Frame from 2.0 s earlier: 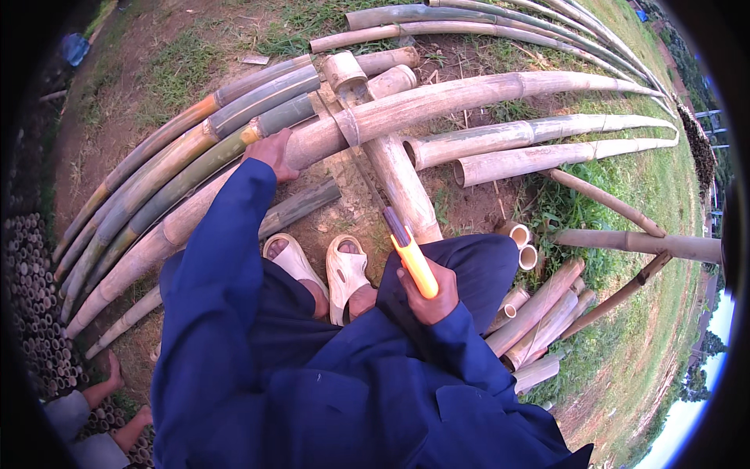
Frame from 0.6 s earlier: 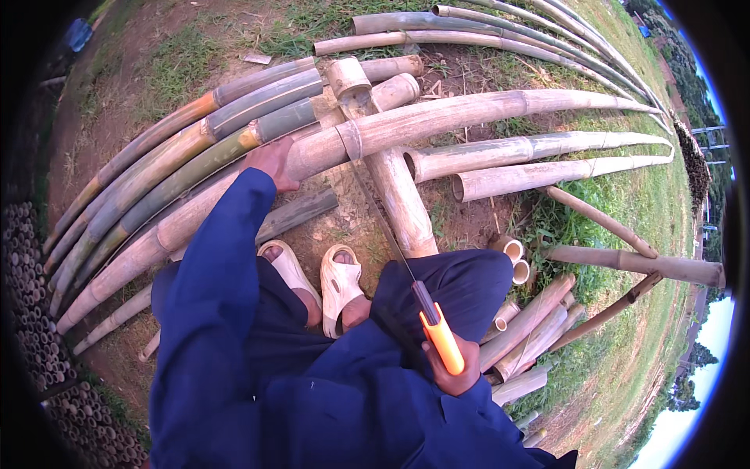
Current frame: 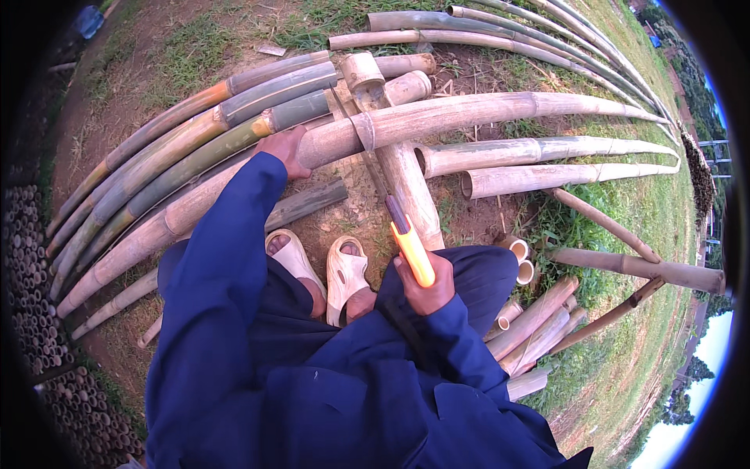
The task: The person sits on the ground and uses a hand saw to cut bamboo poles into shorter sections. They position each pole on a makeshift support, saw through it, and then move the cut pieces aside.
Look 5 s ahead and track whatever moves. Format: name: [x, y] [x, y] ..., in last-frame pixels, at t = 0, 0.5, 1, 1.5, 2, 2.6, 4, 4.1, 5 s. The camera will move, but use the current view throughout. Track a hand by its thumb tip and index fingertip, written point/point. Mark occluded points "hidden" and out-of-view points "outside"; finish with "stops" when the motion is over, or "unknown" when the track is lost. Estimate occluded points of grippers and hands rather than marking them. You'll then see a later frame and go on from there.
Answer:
hand saw with orange handle: [396, 215] [394, 216] [407, 255] [426, 287] [421, 278] [401, 225] [425, 262] [444, 289] [419, 253]
right hand: [397, 262]/[403, 258] [397, 269]/[401, 263] [410, 301]/[413, 286] [427, 327]/[426, 311] [424, 324]/[424, 309] [403, 272]/[407, 264] [431, 315]/[430, 295] [447, 336]/[449, 317] [421, 303]/[422, 288]

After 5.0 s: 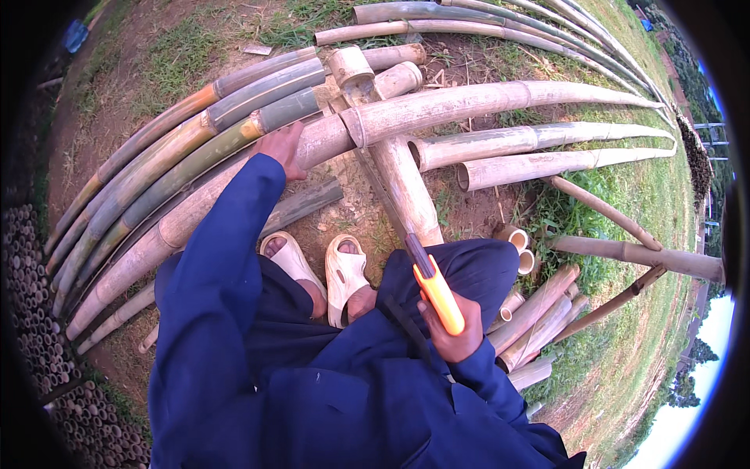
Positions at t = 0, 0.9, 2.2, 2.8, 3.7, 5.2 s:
hand saw with orange handle: [418, 253] [396, 210] [393, 208] [420, 264] [515, 325] [531, 244]
long thick pale bamboo pole: [319, 141] [321, 144] [320, 143] [317, 145] [235, 198] [208, 244]
left hand: [303, 174]/[297, 134] [303, 176]/[301, 132] [304, 174]/[298, 134] [299, 177]/[295, 137] [302, 187]/[302, 148] [334, 203]/[312, 168]
right hand: [422, 305]/[423, 289] [400, 259]/[404, 252] [398, 252]/[400, 250] [429, 313]/[432, 302] [502, 335]/[510, 330] [361, 178]/[366, 185]

